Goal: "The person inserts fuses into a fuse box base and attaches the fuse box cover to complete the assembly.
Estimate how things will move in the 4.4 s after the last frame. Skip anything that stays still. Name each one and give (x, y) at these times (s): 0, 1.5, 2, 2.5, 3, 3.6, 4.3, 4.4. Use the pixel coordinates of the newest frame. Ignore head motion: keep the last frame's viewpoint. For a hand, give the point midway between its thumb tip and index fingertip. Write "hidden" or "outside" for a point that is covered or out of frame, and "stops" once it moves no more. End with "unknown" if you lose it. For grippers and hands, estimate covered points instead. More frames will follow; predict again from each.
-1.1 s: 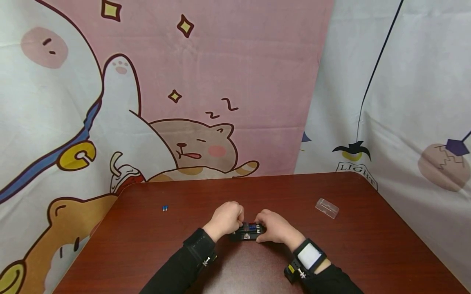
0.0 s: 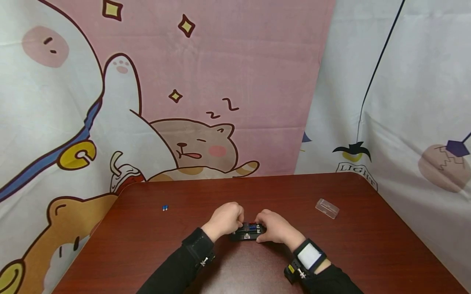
left hand: (240, 227) (196, 206) (185, 202) (172, 202) (163, 206) (161, 208) stops

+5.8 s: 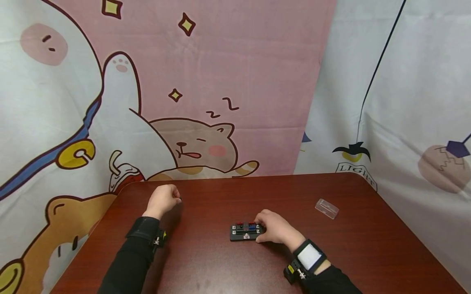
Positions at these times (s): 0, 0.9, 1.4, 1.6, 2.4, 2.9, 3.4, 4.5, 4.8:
small blue blade fuse: hidden hidden (225, 215) (230, 219) (240, 226) hidden hidden hidden hidden
left hand: (175, 202) (208, 210) (224, 217) (229, 221) (238, 228) (240, 229) stops

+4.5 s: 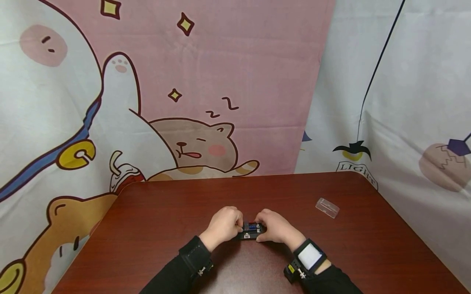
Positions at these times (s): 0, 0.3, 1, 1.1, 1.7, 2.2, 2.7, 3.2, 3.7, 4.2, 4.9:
right hand: (256, 236) (256, 236) (256, 236) (256, 236) (255, 235) (256, 236) (255, 236) (262, 233) (291, 219) (319, 204) (329, 208)

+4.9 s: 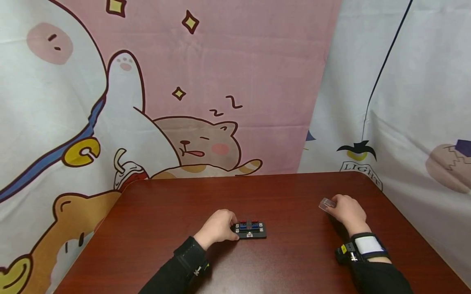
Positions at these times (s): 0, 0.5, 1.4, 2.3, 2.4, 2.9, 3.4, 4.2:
clear plastic fuse box cover: (329, 206) (312, 204) (271, 210) (249, 220) (249, 220) (249, 222) stops
right hand: (333, 208) (313, 206) (270, 212) (247, 222) (247, 222) (246, 225) stops

